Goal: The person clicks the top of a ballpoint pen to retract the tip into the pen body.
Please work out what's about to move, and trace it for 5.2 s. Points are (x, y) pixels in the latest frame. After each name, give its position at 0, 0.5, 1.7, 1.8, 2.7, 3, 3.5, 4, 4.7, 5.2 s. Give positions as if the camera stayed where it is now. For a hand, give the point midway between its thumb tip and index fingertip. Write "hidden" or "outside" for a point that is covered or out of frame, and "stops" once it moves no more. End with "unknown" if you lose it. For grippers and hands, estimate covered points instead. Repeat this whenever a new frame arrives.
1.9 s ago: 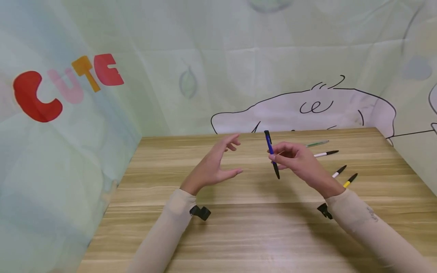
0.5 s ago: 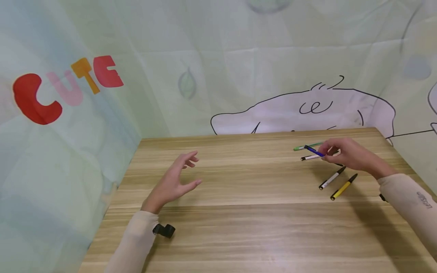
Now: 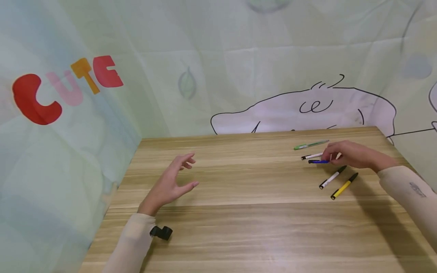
blue ballpoint pen: (326, 162) (324, 164) (318, 165) stops
white pen with black grip: (333, 177) (333, 177) (332, 175) (333, 175) (325, 166) (319, 162) (306, 157) (294, 154) (278, 152) (271, 149)
left hand: (189, 168) (190, 169) (193, 168) (193, 169) (200, 164) (206, 161) (220, 155) (235, 150) (254, 145) (261, 145)
right hand: (316, 163) (315, 165) (321, 177) (321, 177) (314, 168) (309, 162) (295, 157) (284, 155) (269, 152) (262, 149)

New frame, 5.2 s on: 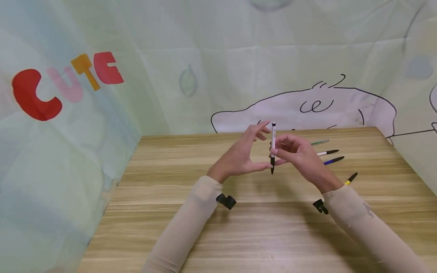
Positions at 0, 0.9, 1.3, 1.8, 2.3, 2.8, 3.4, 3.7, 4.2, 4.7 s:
white pen with black grip: (273, 148) (266, 149) (266, 150) (272, 153) (289, 155) (305, 158) (323, 164) (328, 166) (331, 172) (334, 175)
left hand: (262, 144) (261, 146) (262, 147) (256, 146) (236, 152) (218, 157) (197, 162) (192, 165) stops
right hand: (263, 148) (257, 149) (257, 149) (262, 152) (276, 156) (293, 157) (310, 164) (316, 166) (320, 174) (322, 177)

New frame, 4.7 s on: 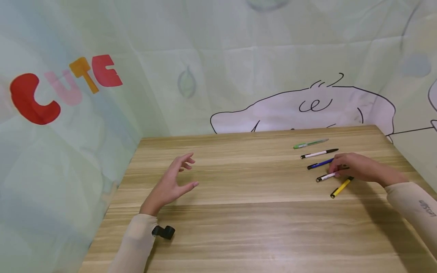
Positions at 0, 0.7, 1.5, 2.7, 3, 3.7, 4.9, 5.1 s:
yellow ballpoint pen: (344, 184) (344, 183) (339, 182) (301, 161) (290, 158) (278, 153) (270, 151) (269, 151)
left hand: (189, 168) (191, 167) (196, 165) (218, 155) (226, 150) (246, 144) (262, 144) (261, 144)
right hand: (322, 176) (329, 184) (325, 184) (291, 162) (280, 157) (266, 152) (258, 149) (259, 149)

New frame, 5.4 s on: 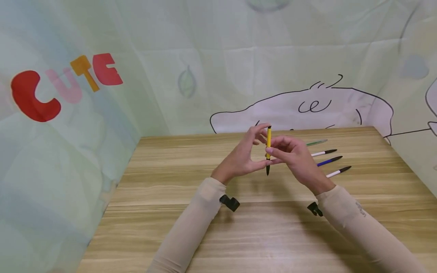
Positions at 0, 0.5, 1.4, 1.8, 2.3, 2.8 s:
yellow ballpoint pen: (268, 150) (273, 149) (306, 165) (325, 174) (338, 185) (340, 190)
left hand: (262, 144) (252, 142) (211, 155) (201, 158) (193, 165) unknown
right hand: (258, 147) (262, 148) (294, 164) (311, 173) (324, 184) (329, 191)

